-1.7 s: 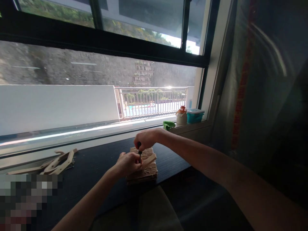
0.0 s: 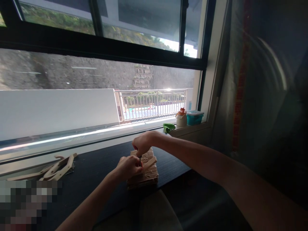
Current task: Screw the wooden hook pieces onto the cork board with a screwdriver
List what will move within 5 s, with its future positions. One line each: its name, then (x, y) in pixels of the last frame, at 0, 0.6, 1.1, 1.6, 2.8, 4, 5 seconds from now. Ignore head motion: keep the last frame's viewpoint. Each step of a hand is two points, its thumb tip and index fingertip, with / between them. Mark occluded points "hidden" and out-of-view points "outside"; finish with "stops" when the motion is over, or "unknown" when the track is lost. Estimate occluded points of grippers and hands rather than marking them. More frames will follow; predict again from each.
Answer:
left hand: (143, 167)/(142, 171) (143, 167)/(142, 171) (143, 168)/(143, 171) (135, 174)/(136, 173) (138, 175)/(138, 176) (141, 190)/(145, 171) (142, 191)/(145, 172)
right hand: (139, 155)/(138, 151) (136, 154)/(139, 151) (136, 152)/(137, 152) (140, 155)/(137, 153) (142, 153)/(138, 153) (141, 155)/(138, 151) (143, 149)/(141, 150)

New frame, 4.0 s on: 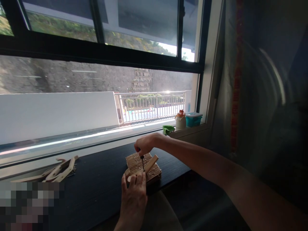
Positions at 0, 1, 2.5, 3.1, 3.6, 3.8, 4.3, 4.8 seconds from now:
right hand: (142, 156)/(139, 153) (144, 151)/(142, 152) (140, 153)/(140, 153) (148, 154)/(141, 156) (146, 157)/(143, 153) (147, 157)/(141, 155) (143, 156)/(145, 153) (140, 155)/(143, 154)

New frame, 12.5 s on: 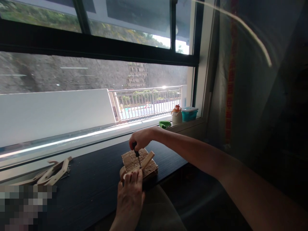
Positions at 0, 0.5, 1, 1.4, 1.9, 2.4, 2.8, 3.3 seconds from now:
black-handled screwdriver: (137, 155) (137, 156) (134, 140) (134, 134) stops
wooden hook piece: (141, 166) (141, 168) (137, 147) (135, 145) (135, 145) (134, 146) (134, 146) (137, 148)
cork board: (140, 166) (140, 166) (140, 166) (140, 166) (140, 166) (140, 166) (140, 166) (136, 142)
left hand: (139, 189)/(142, 170) (138, 185)/(143, 171) (133, 155)/(138, 150) (130, 141)/(131, 143) (129, 139)/(130, 143) (128, 149)/(129, 149) stops
right hand: (138, 150)/(133, 151) (132, 150)/(133, 149) (129, 134)/(130, 134) (132, 130)/(132, 130) (132, 130)/(128, 129) (131, 131)/(129, 131) stops

